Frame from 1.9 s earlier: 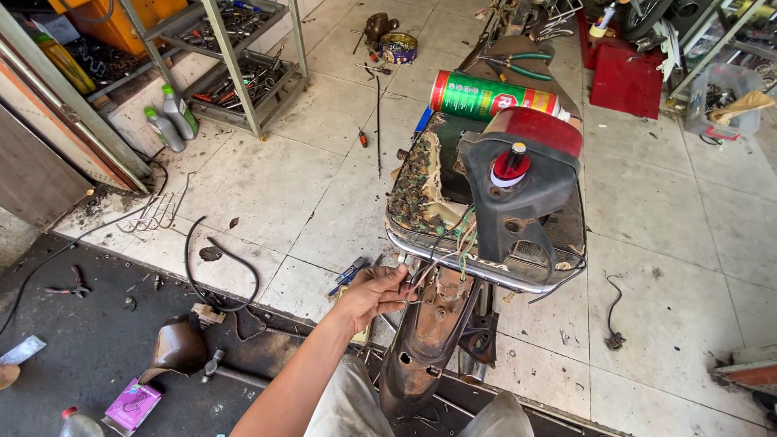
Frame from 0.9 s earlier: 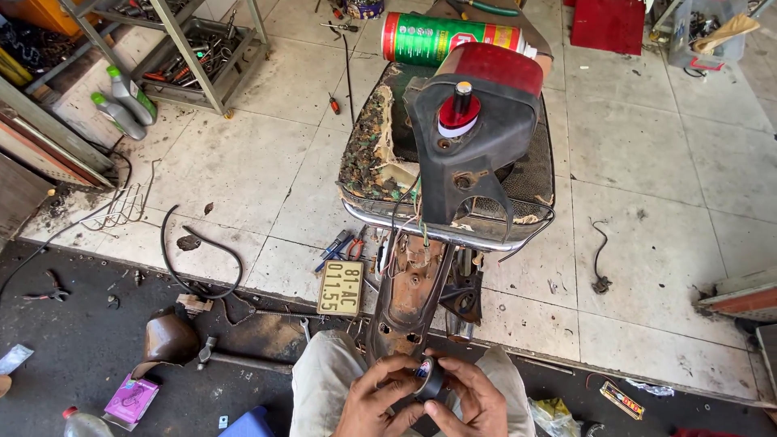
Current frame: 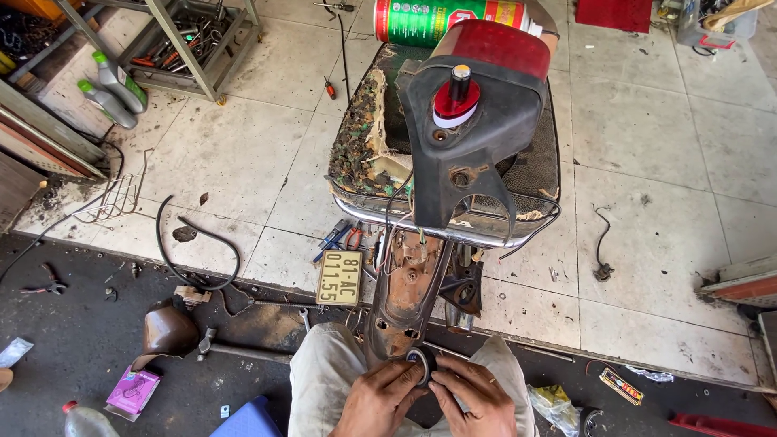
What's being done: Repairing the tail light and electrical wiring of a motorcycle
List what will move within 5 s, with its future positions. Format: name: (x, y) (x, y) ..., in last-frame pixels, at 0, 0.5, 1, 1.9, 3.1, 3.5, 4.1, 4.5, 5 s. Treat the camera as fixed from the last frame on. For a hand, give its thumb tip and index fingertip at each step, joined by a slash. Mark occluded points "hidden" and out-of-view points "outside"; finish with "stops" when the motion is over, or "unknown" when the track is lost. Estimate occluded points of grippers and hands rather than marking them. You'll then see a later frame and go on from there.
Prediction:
roll of black electrical tape: (420, 364) (431, 366) (429, 370) (446, 398) (511, 382) (560, 400) hidden hidden hidden
strip of black electrical tape: hidden hidden hidden hidden hidden hidden hidden (438, 332) (398, 324)
thin tail light wires: (387, 238) (387, 238) (387, 238) (387, 238) (387, 238) (386, 235) (384, 230) (382, 227) (340, 217)
left hand: (419, 392)/(427, 366) (430, 396)/(434, 371) (436, 398)/(431, 374) (437, 425)/(446, 380) (503, 381)/(501, 360) unknown
right hand: (433, 389)/(434, 378) (443, 384)/(447, 375) (450, 381)/(462, 362) (456, 383)/(477, 334) (507, 381)/(503, 370) (559, 396)/(565, 394) (496, 394)/(505, 384) (433, 343)/(443, 313) (395, 331)/(393, 315)

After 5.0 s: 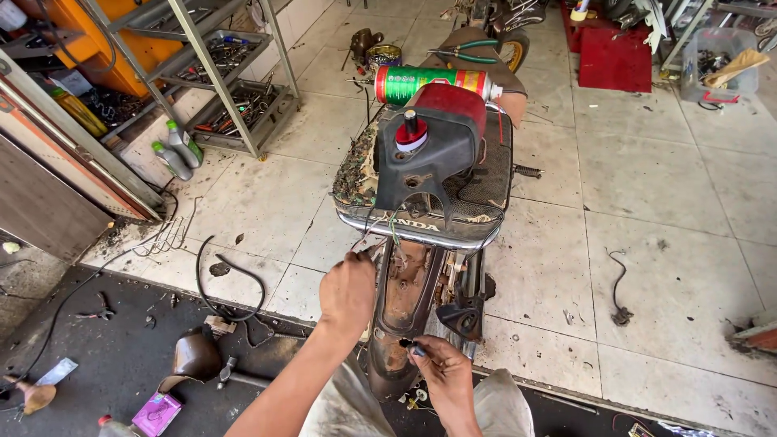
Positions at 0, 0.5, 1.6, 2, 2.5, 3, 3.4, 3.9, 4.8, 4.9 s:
strip of black electrical tape: (416, 350) (386, 305) (381, 275) (379, 275) (374, 274) (374, 266) (373, 263) (372, 266) hidden hidden
left hand: (354, 274)/(356, 271) (355, 270)/(355, 272) (367, 268)/(372, 272) (368, 267)/(370, 268) (365, 263)/(369, 269) (362, 267)/(366, 269) (359, 266)/(369, 258) (347, 264)/(352, 271) (355, 271)/(357, 272) (357, 271)/(359, 271)
right hand: (414, 356)/(413, 341) (387, 312)/(381, 308) (386, 279)/(374, 286) (378, 274)/(371, 288) (375, 279)/(377, 297) (372, 268)/(374, 284) (372, 269)/(372, 280) (377, 278)/(374, 275) (369, 268)/(372, 283) (372, 268)/(374, 282)

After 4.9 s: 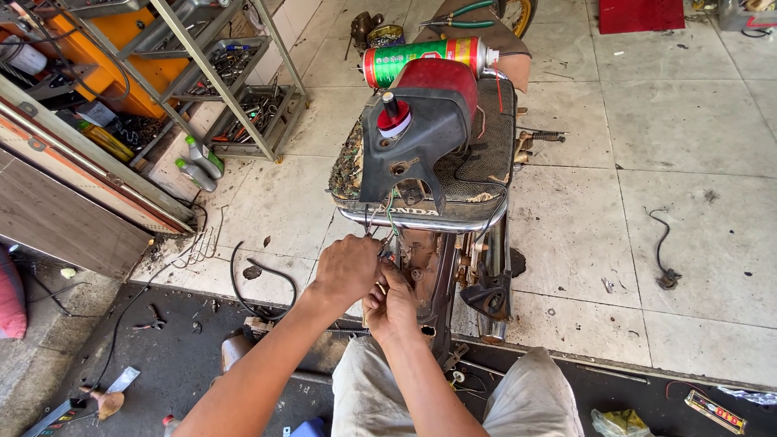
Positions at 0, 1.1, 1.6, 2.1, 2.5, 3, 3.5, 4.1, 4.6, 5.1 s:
left hand: (368, 264)/(370, 263) (365, 257)/(365, 264) (368, 262)/(374, 261) (375, 259)/(374, 262) (366, 258)/(362, 264) (372, 255)/(370, 255) (372, 261)/(374, 256) (397, 379)/(395, 364) (406, 419)/(384, 385) (418, 425)/(415, 406)
right hand: (384, 259)/(388, 273) (392, 270)/(386, 277) (388, 256)/(384, 265) (389, 259)/(382, 257) (389, 302)/(377, 297) (423, 342)/(417, 336) outside/(528, 427) (567, 431)/(563, 413) (513, 291)/(513, 276) (513, 329)/(513, 319)

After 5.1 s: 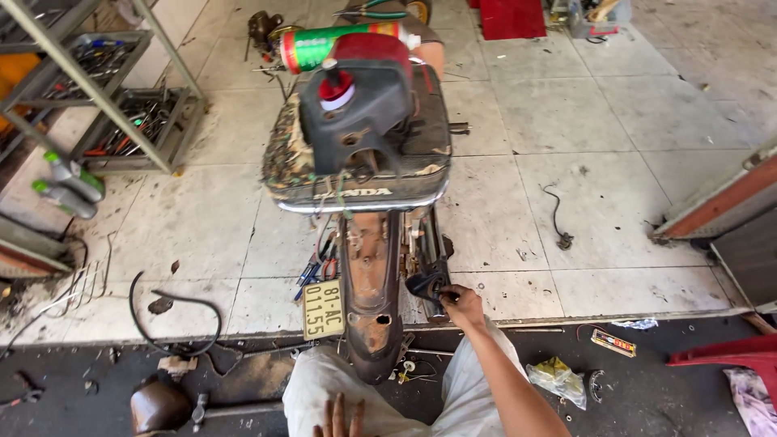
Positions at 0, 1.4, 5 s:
black plastic mounting bracket: (429, 283) hidden outside
left hand: (368, 412)/(362, 395) outside outside/(354, 429)
right hand: (444, 299)/(443, 291) (444, 312)/(440, 299) (440, 394)/(418, 381)

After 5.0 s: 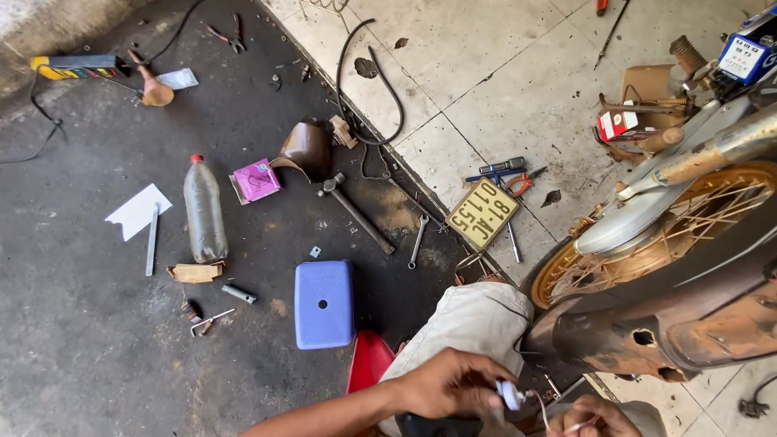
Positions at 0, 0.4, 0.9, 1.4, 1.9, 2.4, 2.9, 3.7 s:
white bulb socket with wires: (510, 395) (468, 363) (460, 352) (458, 362) (460, 359) (463, 357) (475, 338) (427, 340)
left hand: (493, 408)/(512, 388) (455, 372)/(472, 350) (450, 372)/(465, 346) (450, 379)/(455, 348) (458, 378)/(456, 349) (453, 373)/(459, 348) (453, 362)/(458, 341) (419, 357)/(424, 336)
right hand: (589, 429)/(581, 400) (525, 406)/(536, 369) (472, 361)/(468, 344) (473, 373)/(473, 357) (483, 369)/(482, 355) (481, 372)/(483, 356) (495, 344)/(491, 334) (446, 347)/(440, 334)

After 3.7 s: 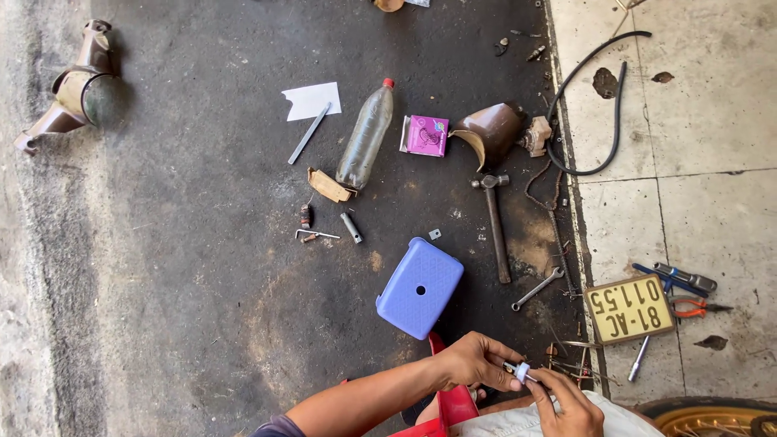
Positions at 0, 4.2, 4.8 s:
white bulb socket with wires: (521, 371) hidden outside
left hand: (514, 384)/(521, 367) (450, 408)/(442, 402) outside
right hand: (533, 389)/(535, 375) outside outside

